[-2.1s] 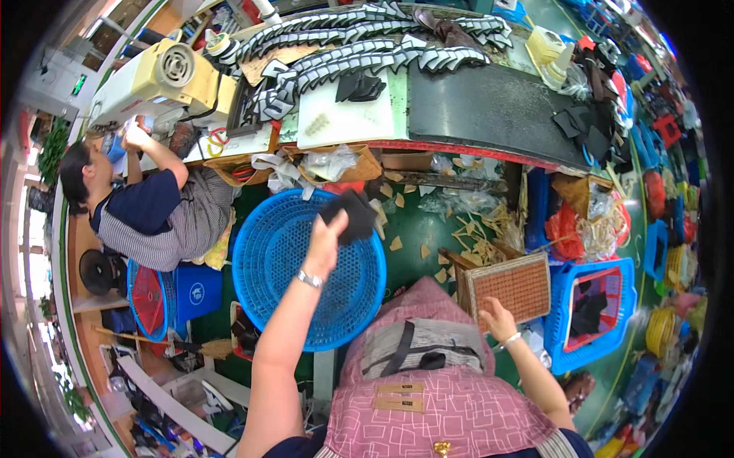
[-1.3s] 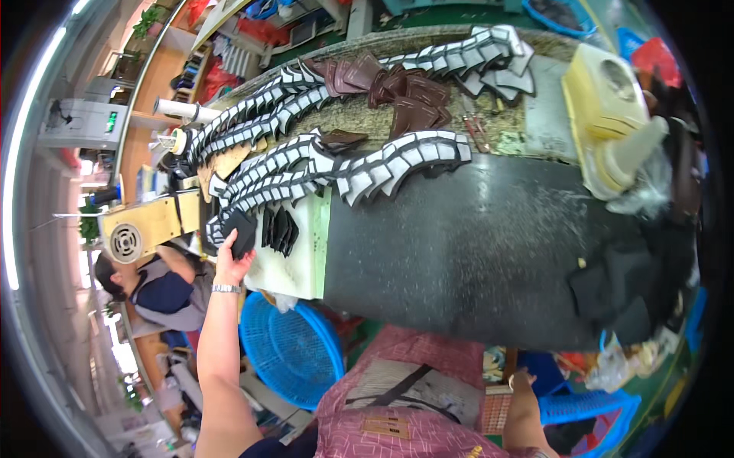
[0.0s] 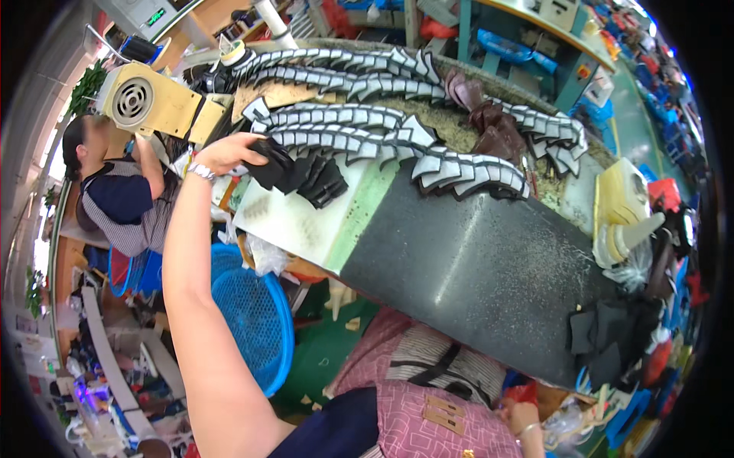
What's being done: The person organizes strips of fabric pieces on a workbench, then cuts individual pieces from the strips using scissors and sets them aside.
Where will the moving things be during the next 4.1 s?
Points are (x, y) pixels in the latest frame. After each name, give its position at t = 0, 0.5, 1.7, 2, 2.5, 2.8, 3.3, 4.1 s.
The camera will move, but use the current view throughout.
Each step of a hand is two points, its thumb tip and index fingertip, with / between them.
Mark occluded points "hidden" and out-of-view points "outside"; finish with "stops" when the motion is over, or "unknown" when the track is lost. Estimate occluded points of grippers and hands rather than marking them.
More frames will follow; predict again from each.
stack of black fabric pieces: (271, 164) (336, 192) (259, 316) stops
fanned pile of black fabric pieces: (318, 180) (355, 186) hidden hidden hidden hidden hidden hidden
long strip of grey and brown fabric pieces: (338, 58) (338, 58) (338, 58) (385, 61) (377, 64) (391, 62) (394, 44) (432, 50)
left hand: (264, 163)/(274, 149) (328, 201)/(336, 160) (232, 165)/(203, 147) (315, 71)/(318, 38) (302, 51)/(307, 38) (261, 34)/(262, 18) (237, 7)/outside (273, 36)/(278, 24)
right hand: (496, 416)/(505, 407) (364, 181)/(382, 185) (489, 127)/(507, 113) (498, 98)/(500, 99) (497, 131)/(495, 112) (508, 75)/(508, 68) (544, 39)/(538, 32) (573, 29)/(566, 25)

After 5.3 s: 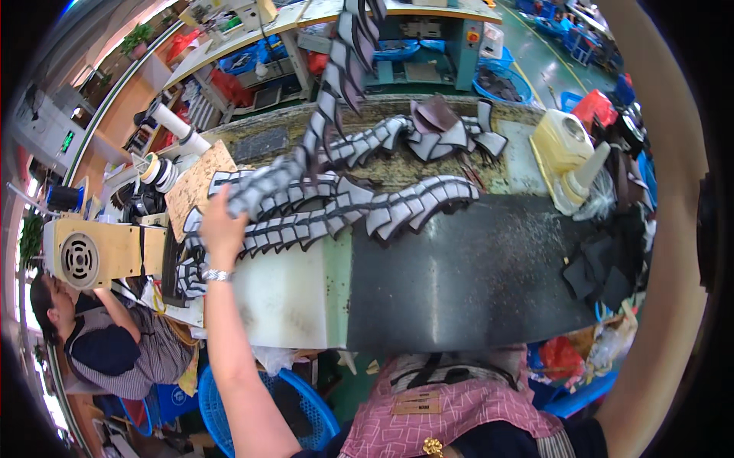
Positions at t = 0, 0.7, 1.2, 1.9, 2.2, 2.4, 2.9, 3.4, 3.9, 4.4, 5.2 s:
long strip of grey and brown fabric pieces: (325, 114) (470, 198) (433, 218) (433, 218) (433, 218) (433, 218) (433, 218) (430, 251) (431, 258) (446, 256) (460, 249)
blue-handled scissors: hidden (601, 312) (601, 312) (609, 307) (623, 336) (613, 338) (445, 353) (357, 353) (348, 355) (367, 350) (398, 342)
left hand: (240, 213)/(226, 187) (411, 294)/(401, 244) (379, 333)/(364, 303) (511, 329)/(532, 284) (581, 310)/(601, 269) (586, 313)/(578, 286) (390, 350)/(335, 312) (311, 349)/(291, 320) (310, 353)/(288, 327) (322, 348)/(307, 324) (334, 338)/(320, 304)

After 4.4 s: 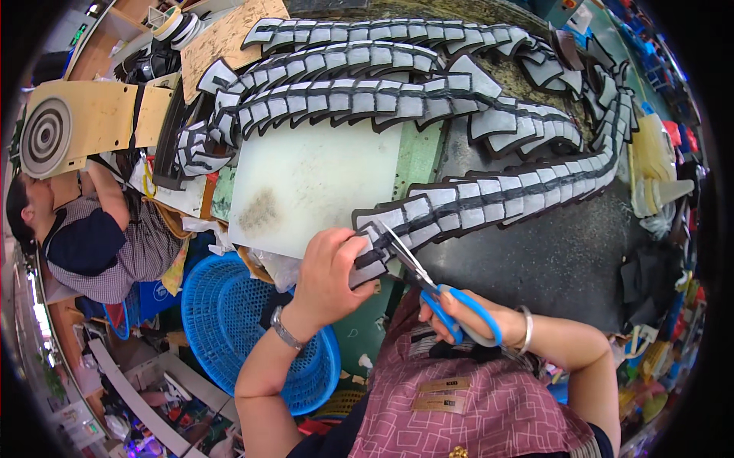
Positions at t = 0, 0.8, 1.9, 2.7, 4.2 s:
long strip of grey and brown fabric pieces: (510, 195) (528, 192) (533, 186) (544, 188) (561, 172)
blue-handled scissors: (434, 290) (477, 288) (478, 284) (480, 284) (577, 274)
stack of cut grey pieces: hidden hidden (402, 227) (417, 225) (604, 225)
left hand: (366, 273)/(361, 238) (387, 262)/(394, 212) (401, 250)/(405, 183) (417, 248)/(427, 185) (452, 239)/(475, 170)
right hand: (442, 299)/(430, 326) (485, 294)/(464, 322) (485, 292)/(472, 318) (500, 282)/(461, 319) (591, 273)/(561, 299)

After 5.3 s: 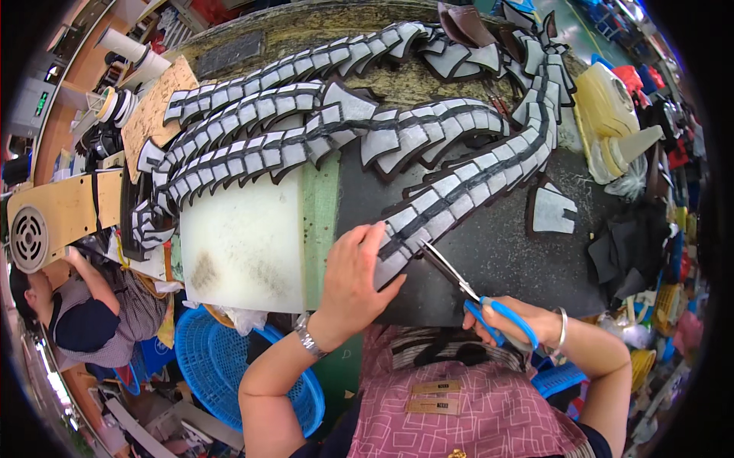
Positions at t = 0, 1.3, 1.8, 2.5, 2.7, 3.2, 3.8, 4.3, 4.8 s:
long strip of grey and brown fabric pieces: (499, 166) (536, 140) (556, 127) (568, 123) (586, 124) (586, 124) (518, 83) (438, 201) (430, 209)
blue-handled scissors: (475, 298) (505, 268) (528, 256) (534, 242) (519, 231) (611, 118) (647, 44) (502, 307) (404, 330)
stack of cut grey pieces: hidden (433, 223) (453, 211) (465, 197) (459, 197) (513, 250) stops
left hand: (399, 277)/(380, 224) (430, 243)/(434, 180) (445, 231)/(454, 166) (456, 218)/(466, 150) (448, 221)/(466, 157) (516, 278)/(538, 205) (393, 219)/(402, 120) (349, 317)/(316, 276) (343, 316)/(316, 298)
right hand: (480, 307)/(467, 330) (515, 270)/(496, 298) (537, 258)/(514, 290) (549, 242)/(520, 278) (535, 229)/(507, 272) (595, 123)/(594, 135) (608, 35)/(610, 36) (519, 342)/(478, 316) (405, 343)/(413, 362)

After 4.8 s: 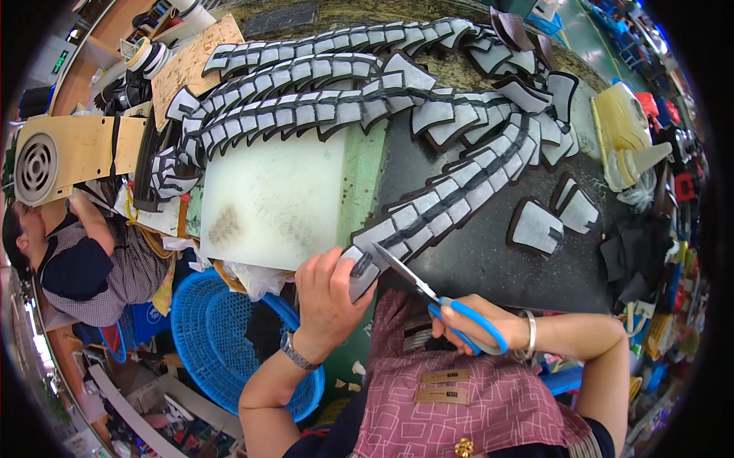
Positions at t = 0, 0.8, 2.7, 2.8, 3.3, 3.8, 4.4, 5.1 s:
long strip of grey and brown fabric pieces: (470, 183) (487, 170) (518, 138) (518, 138) (516, 139) (503, 107) (454, 184) (449, 189)
blue-handled scissors: (436, 300) (492, 280) (639, 240) (616, 255) (593, 102) (614, 68) (450, 300) (414, 303)
stack of cut grey pieces: hidden (400, 255) (583, 201) (578, 192) stops
left hand: (371, 283)/(353, 257) (407, 263)/(393, 206) (571, 228)/(611, 186) (577, 225)/(594, 160) (479, 201)/(485, 137) (404, 237)/(419, 159) (372, 287)/(331, 233) (353, 289)/(307, 249)
right hand: (439, 311)/(438, 337) (501, 287)/(478, 315) (662, 252)/(613, 250) (636, 272)/(583, 285) (571, 126)/(585, 113) (595, 66)/(604, 46) (459, 312)/(453, 330) (416, 317)/(424, 342)

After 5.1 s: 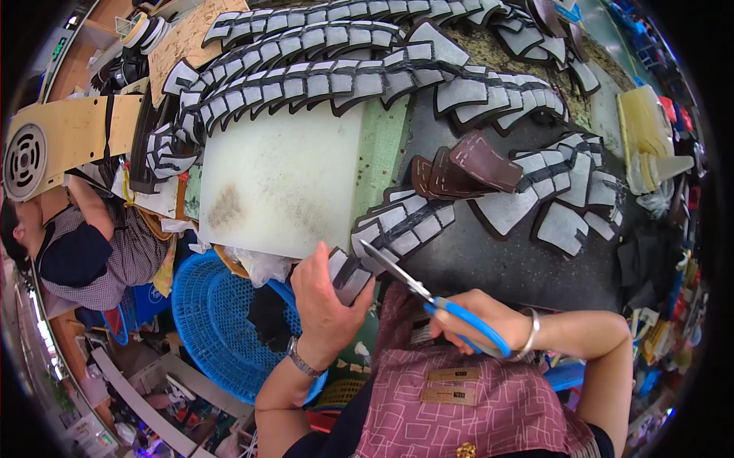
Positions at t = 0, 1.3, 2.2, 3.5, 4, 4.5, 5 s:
long strip of grey and brown fabric pieces: (476, 177) (490, 180) (510, 191) (533, 194) stops
blue-handled scissors: (432, 301) (475, 293) (505, 288) (506, 312) (553, 326) (560, 305) (605, 296)
stack of cut grey pieces: (347, 276) (386, 263) (423, 244) (420, 311) (616, 181) (638, 187) (638, 187)
left hand: (365, 281)/(317, 239) (394, 278)/(380, 229) (415, 261)/(421, 203) (438, 342)/(464, 244) (614, 196)/(639, 177) (635, 155)/(644, 121) (621, 187)/(619, 125)
right hand: (436, 318)/(439, 341) (486, 298)/(469, 331) (506, 302)/(508, 322) (518, 327)/(506, 338) (546, 355)/(555, 340) (556, 342)/(553, 324) (576, 323)/(592, 297)

